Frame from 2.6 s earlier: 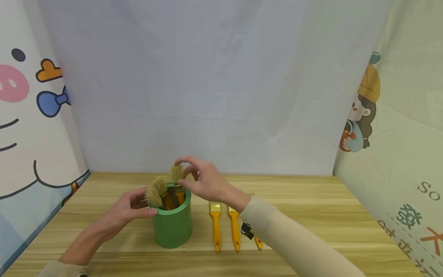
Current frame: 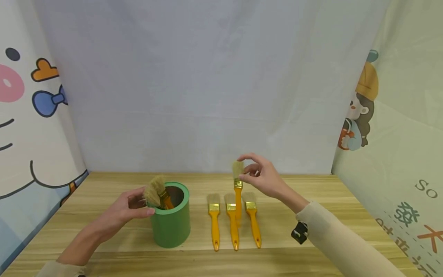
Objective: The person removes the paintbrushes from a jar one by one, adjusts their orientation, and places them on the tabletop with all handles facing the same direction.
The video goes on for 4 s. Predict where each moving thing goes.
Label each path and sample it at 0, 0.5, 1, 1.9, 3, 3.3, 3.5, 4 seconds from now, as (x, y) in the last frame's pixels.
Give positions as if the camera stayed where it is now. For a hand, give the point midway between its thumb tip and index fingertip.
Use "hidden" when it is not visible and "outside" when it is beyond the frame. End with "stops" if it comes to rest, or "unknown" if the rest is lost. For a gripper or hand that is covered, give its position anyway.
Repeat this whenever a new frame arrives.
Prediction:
narrow yellow-handled paintbrush: (238, 192) (255, 202) (268, 210) (271, 217) stops
right hand: (234, 167) (250, 176) (261, 182) (262, 192) (261, 196) stops

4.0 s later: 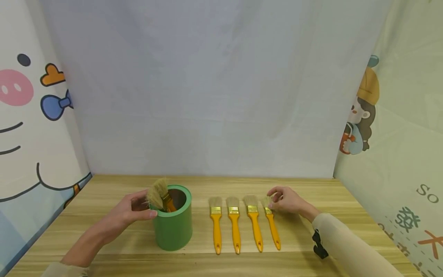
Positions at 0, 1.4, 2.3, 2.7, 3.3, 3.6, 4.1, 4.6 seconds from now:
narrow yellow-handled paintbrush: (271, 221) (267, 208) stops
right hand: (262, 198) (238, 190) (186, 185) (170, 185) (162, 187) (160, 188) (165, 183) (164, 188)

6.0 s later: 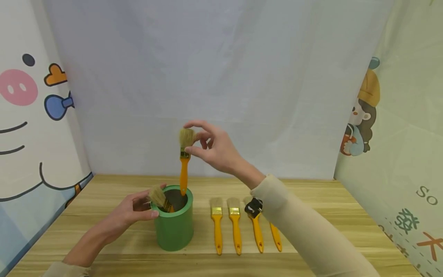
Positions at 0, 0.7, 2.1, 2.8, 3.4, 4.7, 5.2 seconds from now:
narrow yellow-handled paintbrush: (185, 162) (208, 163) (267, 199) (288, 213) (287, 221) stops
right hand: (185, 139) (206, 141) (260, 173) (278, 187) (275, 197) (273, 200) (273, 200)

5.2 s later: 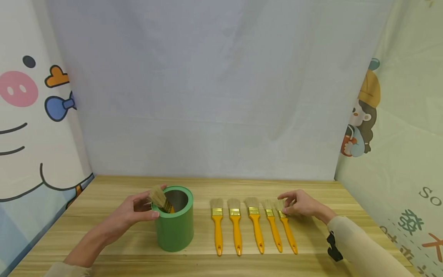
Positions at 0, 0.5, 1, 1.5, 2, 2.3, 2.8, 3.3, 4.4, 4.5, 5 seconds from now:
right hand: (274, 201) (274, 201) (279, 194) (268, 188) (243, 192) (219, 196) (183, 194) (164, 194) (165, 188) stops

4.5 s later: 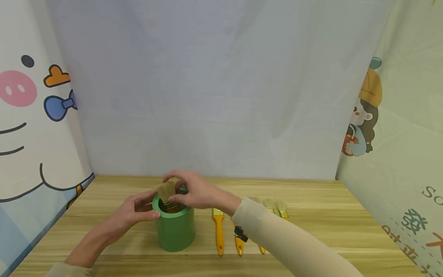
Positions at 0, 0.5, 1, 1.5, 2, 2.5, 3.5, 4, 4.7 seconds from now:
wide yellow-handled paintbrush: (170, 205) (170, 206) (173, 200) (179, 185) (181, 168) (191, 160) (224, 183) (238, 198) (263, 204)
right hand: (167, 189) (167, 189) (171, 180) (177, 163) (181, 144) (193, 136) (224, 159) (237, 172) (260, 178)

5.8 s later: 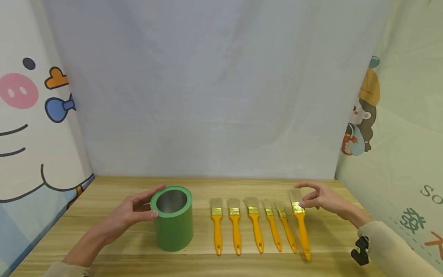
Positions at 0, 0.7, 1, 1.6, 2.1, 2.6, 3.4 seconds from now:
right hand: (290, 191) (292, 197) (292, 199) stops

